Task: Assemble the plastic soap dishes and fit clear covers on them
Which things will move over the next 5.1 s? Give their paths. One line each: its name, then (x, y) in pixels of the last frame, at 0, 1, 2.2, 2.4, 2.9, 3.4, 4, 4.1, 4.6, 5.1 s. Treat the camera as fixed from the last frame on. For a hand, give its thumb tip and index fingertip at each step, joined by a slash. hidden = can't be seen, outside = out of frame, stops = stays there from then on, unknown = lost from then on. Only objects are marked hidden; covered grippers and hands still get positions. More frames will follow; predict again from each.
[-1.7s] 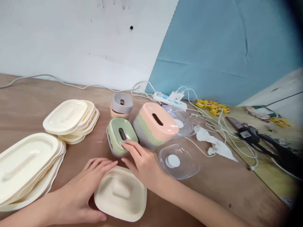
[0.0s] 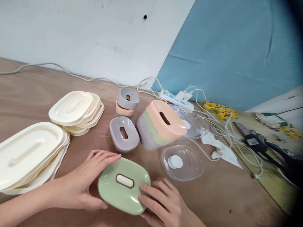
green soap dish body: (125, 185) (121, 186) (123, 178) (122, 178) (120, 178) (120, 179) (121, 180) (121, 180) (117, 195) (119, 221)
cream soap dish base: (125, 182) (122, 183) (120, 176) (118, 175) (116, 176) (117, 176) (118, 176) (118, 176) (114, 189) (113, 216)
clear cover with label: (182, 162) (190, 161) (124, 177) (123, 177) (121, 176) (121, 178) (122, 178) (122, 178) (119, 194) (121, 222)
left hand: (105, 199)/(122, 159) (104, 207)/(121, 163) (108, 205)/(118, 152) (108, 204)/(117, 152) (105, 199)/(116, 154) (104, 197)/(117, 151) (106, 199)/(118, 152) (106, 198)/(118, 152) (101, 222)/(121, 165) (105, 195)/(114, 182)
right hand: (143, 209)/(141, 199) (210, 170)/(198, 162) (141, 184)/(145, 161) (138, 184)/(141, 161) (135, 183)/(140, 159) (120, 212)/(121, 164) (121, 211)/(120, 166) (121, 210)/(120, 167) outside/(118, 175) (114, 142)/(117, 132)

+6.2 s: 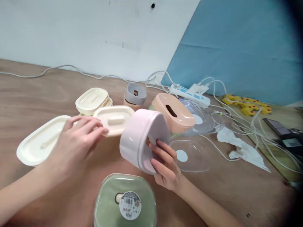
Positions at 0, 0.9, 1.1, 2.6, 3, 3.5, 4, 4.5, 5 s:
purple soap dish body: (144, 141) (129, 146) (129, 145) (127, 147) (127, 147) (128, 147) (127, 146) (127, 151) (127, 151)
cream soap dish base: (114, 120) (129, 146) (129, 145) (128, 148) (127, 148) (128, 146) (127, 146) (127, 151) (128, 151)
left hand: (101, 134)/(105, 136) (123, 162)/(123, 128) (121, 158)/(124, 128) (119, 159)/(125, 140) (118, 158)/(126, 140) (119, 158)/(124, 136) (119, 159)/(124, 134) (118, 164)/(125, 131) (118, 165)/(123, 131)
right hand: (153, 164)/(145, 163) (147, 162)/(135, 155) (147, 161)/(134, 155) (141, 163)/(135, 151) (140, 164)/(136, 147) (141, 163)/(139, 142) (141, 163)/(139, 141) (138, 172)/(141, 137) (138, 172)/(143, 135)

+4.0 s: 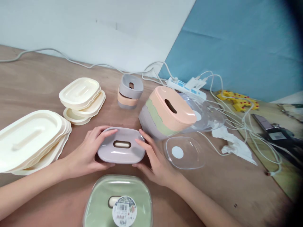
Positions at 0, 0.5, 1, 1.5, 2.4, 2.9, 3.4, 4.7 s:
clear cover with label: (185, 153) (185, 153) (185, 153) (185, 153) (185, 153) (185, 152) (181, 158) (123, 146)
left hand: (112, 159)/(118, 132) (112, 164)/(119, 129) (112, 165)/(117, 128) (112, 164)/(116, 127) (111, 163)/(118, 132) (112, 163)/(118, 133) (112, 163)/(113, 124) (112, 162)/(114, 125)
right hand: (136, 162)/(135, 139) (133, 172)/(137, 135) (133, 172)/(139, 133) (133, 172)/(139, 132) (136, 168)/(138, 138) (175, 159)/(177, 149) (226, 205)/(250, 183) (133, 164)/(144, 144)

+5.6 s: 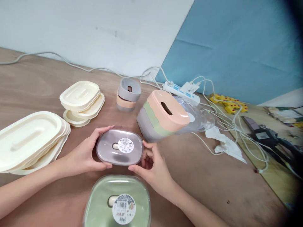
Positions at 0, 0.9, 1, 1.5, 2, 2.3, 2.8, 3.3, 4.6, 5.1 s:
green soap dish body: (117, 204) (117, 204) (117, 204) (117, 204) (127, 198) (128, 160) (128, 155) (157, 161) (219, 162) (219, 162)
cream soap dish base: (113, 202) (113, 202) (113, 202) (113, 202) (122, 194) (124, 157) (124, 153) (154, 160) hidden hidden
clear cover with label: (119, 206) (119, 206) (119, 206) (119, 206) (130, 198) (130, 159) (129, 154) (161, 161) (226, 162) (226, 162)
purple soap dish body: (119, 148) (119, 147) (119, 147) (120, 146) (120, 148) (122, 155) (124, 166) (149, 171) (192, 162) (192, 162)
cream soap dish base: (26, 141) (26, 141) (26, 141) (26, 141) (26, 141) (26, 141) (26, 141) (26, 141) (26, 141) (73, 150)
left hand: (113, 163)/(113, 128) (112, 161)/(112, 128) (112, 162)/(112, 128) (112, 162)/(114, 127) (112, 163)/(114, 127) (111, 173)/(118, 131) (111, 175)/(117, 130) (109, 177)/(113, 129) (103, 161)/(119, 147) unknown
right hand: (130, 166)/(141, 146) (130, 164)/(140, 144) (130, 165)/(139, 144) (137, 214)/(137, 168) outside/(134, 184) (136, 189)/(140, 149) (130, 185)/(156, 141) (160, 181)/(187, 154) (178, 148)/(192, 135) (164, 127)/(171, 117)

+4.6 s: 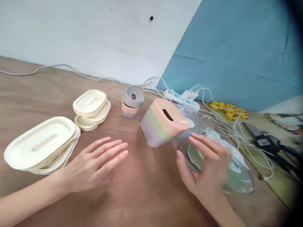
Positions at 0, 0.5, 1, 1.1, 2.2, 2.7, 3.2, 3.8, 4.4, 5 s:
pink soap dish body: (169, 117) (169, 117) (168, 122) (153, 139) (128, 158) (129, 155) (128, 153) (128, 154) stops
cream soap dish base: (41, 142) (82, 152) (111, 159) (122, 164) (127, 158) (128, 156) stops
right hand: (180, 151)/(192, 137) (167, 131)/(173, 122) (167, 151)/(177, 142) (160, 164)/(165, 154) (144, 176)/(141, 164) (145, 172)/(142, 160) (145, 169)/(142, 156) (144, 171)/(142, 158) (144, 172)/(141, 160) (195, 137)/(189, 125)

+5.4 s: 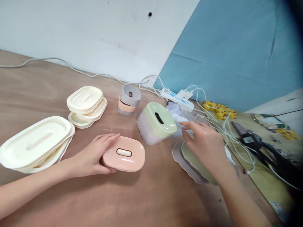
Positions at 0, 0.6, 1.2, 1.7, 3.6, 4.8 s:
pink soap dish body: (124, 154) (125, 157) (125, 159) (124, 159) (123, 122) (123, 122)
clear cover with label: (181, 120) (134, 153) (127, 156) (126, 158) (124, 120) (124, 120)
green soap dish body: (160, 120) (160, 120) (160, 120) (160, 120) (160, 120) (121, 161)
left hand: (112, 166)/(120, 135) (115, 176)/(113, 125) (116, 172)/(120, 137) (113, 175)/(120, 138) (85, 131)/(77, 112) unknown
right hand: (188, 129)/(180, 125) (162, 151)/(157, 142) (134, 167)/(137, 139) (126, 184)/(130, 147) (155, 144)/(159, 132) (147, 178)/(145, 178)

